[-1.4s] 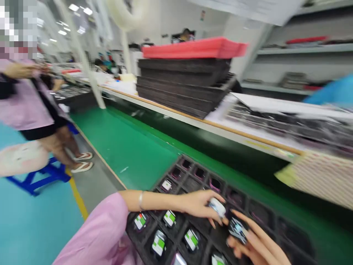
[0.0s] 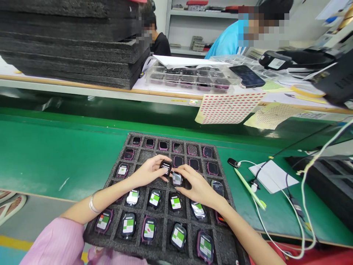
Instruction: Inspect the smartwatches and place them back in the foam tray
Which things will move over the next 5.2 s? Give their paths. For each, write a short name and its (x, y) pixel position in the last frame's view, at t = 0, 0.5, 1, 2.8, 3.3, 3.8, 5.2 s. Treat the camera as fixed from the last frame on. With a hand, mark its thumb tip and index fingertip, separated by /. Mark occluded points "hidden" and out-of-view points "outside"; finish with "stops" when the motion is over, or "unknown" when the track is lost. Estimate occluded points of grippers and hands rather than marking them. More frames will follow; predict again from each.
black smartwatch: (165, 167) (165, 169) (163, 169) (156, 170) (157, 168) (157, 167) (168, 165)
light green smartwatch: (217, 188) (218, 186) (222, 189) (197, 177) (200, 181) (200, 178) (189, 164)
left hand: (170, 169)/(171, 161) (171, 168)/(171, 162) (172, 178)/(171, 162) (168, 174)/(166, 164) unknown
right hand: (178, 186)/(172, 169) (207, 180)/(205, 179) (216, 184)/(216, 185) (191, 178)/(175, 162) (191, 185)/(177, 165) (192, 180)/(178, 162) (188, 165)/(182, 153)

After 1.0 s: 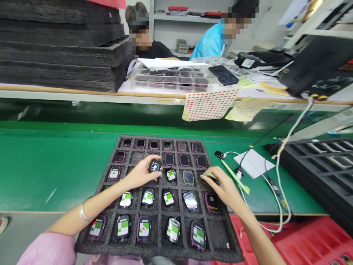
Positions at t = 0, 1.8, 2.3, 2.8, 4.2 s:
black smartwatch: (155, 166) (148, 168) (149, 167) (149, 165) (159, 162)
light green smartwatch: (208, 178) (184, 169) (187, 172) (187, 169) (177, 158)
right hand: (204, 174)/(205, 176) (180, 171)/(165, 159) (181, 178)/(166, 161) (181, 173)/(168, 158) (177, 160)/(172, 150)

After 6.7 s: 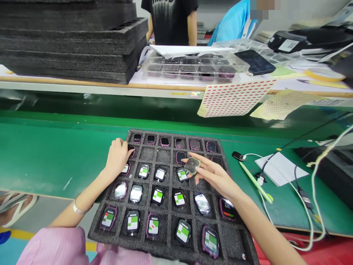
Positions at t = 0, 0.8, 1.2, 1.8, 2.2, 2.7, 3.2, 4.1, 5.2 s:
light green smartwatch: (191, 166) (187, 159) (186, 160) (186, 161) (181, 163) (184, 165) (185, 165) (189, 163) (185, 167)
purple smartwatch: (131, 152) (146, 145) (150, 140) (153, 148) (158, 155) (151, 150) (151, 150) (150, 150) (165, 160)
left hand: (132, 148)/(127, 147) (149, 141)/(149, 140) (158, 143)/(158, 136) (160, 156)/(160, 143) (162, 161)/(164, 147) (156, 156)/(160, 144) (156, 157)/(160, 145) (156, 155)/(159, 142) (166, 165)/(172, 153)
right hand: (196, 166)/(189, 152) (193, 157)/(182, 147) (188, 155)/(180, 148) (186, 155)/(179, 151) (184, 161)/(177, 151) (185, 164)/(178, 153) (187, 165)/(180, 153) (190, 163)/(183, 151) (186, 166)/(180, 152)

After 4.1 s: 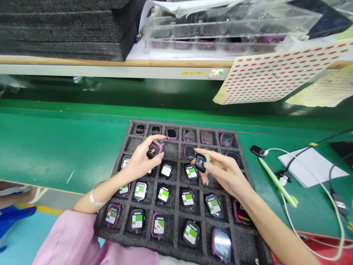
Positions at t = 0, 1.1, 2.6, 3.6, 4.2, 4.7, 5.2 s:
black smartwatch: (166, 171) (166, 171) (165, 169) (257, 195) (264, 188) (267, 184) (267, 184)
light green smartwatch: (202, 162) (196, 166) (216, 182) stops
purple smartwatch: (154, 149) (172, 162) (148, 137) hidden hidden hidden (85, 175)
purple smartwatch: (190, 152) (190, 152) (190, 152) (190, 152) (190, 152) (192, 151) (205, 157)
left hand: (161, 153)/(165, 137) (173, 165)/(181, 150) (157, 140)/(154, 126) unknown
right hand: (204, 164)/(195, 149) (198, 167)/(190, 149) (162, 176)/(169, 166) (259, 206)/(261, 183) (232, 161)/(224, 157) (185, 155)/(190, 154) (218, 167)/(203, 142)

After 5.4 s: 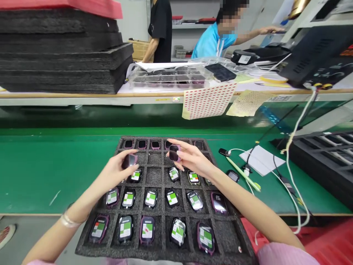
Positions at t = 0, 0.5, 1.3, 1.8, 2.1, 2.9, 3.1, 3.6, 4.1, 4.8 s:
purple smartwatch: (130, 161) (150, 156) (151, 159) (149, 158) (149, 158) (148, 158) (148, 158) (153, 156) stops
purple smartwatch: (174, 153) (172, 155) (169, 158) (169, 158) (168, 159) (169, 159) (169, 160) (171, 157) (171, 160) (173, 157)
left hand: (139, 164)/(138, 152) (154, 158)/(156, 143) (155, 161)/(158, 149) (153, 161)/(157, 148) (154, 161)/(157, 147) (152, 160)/(155, 148) (154, 161)/(156, 147) (155, 160)/(157, 149) (155, 159)/(158, 150) (156, 153)/(157, 151)
right hand: (177, 153)/(168, 140) (175, 151)/(164, 145) (170, 157)/(163, 150) (171, 157)/(163, 150) (169, 158)/(161, 151) (171, 157)/(163, 151) (170, 157)/(162, 150) (170, 156)/(165, 147) (170, 158)/(164, 149) (174, 152)/(168, 144)

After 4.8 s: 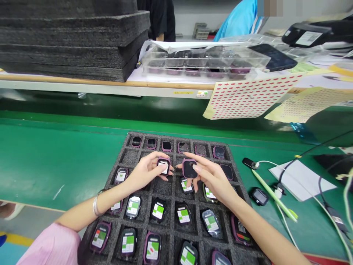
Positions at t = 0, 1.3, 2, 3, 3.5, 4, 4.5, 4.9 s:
purple smartwatch: (137, 141) (138, 141) (157, 161) (159, 170) (157, 168) (157, 166) (155, 164) (158, 163)
left hand: (169, 164)/(170, 159) (141, 139)/(138, 140) (166, 165)/(168, 152) (164, 173)/(169, 160) (163, 171)/(168, 157) (163, 171)/(167, 158) (161, 167)/(166, 154) (166, 170)/(166, 150)
right hand: (193, 165)/(184, 152) (191, 169)/(183, 158) (191, 169)/(182, 157) (187, 175)/(178, 166) (188, 175)/(180, 165) (188, 173)/(181, 164) (189, 174)/(181, 163) (189, 171)/(180, 159)

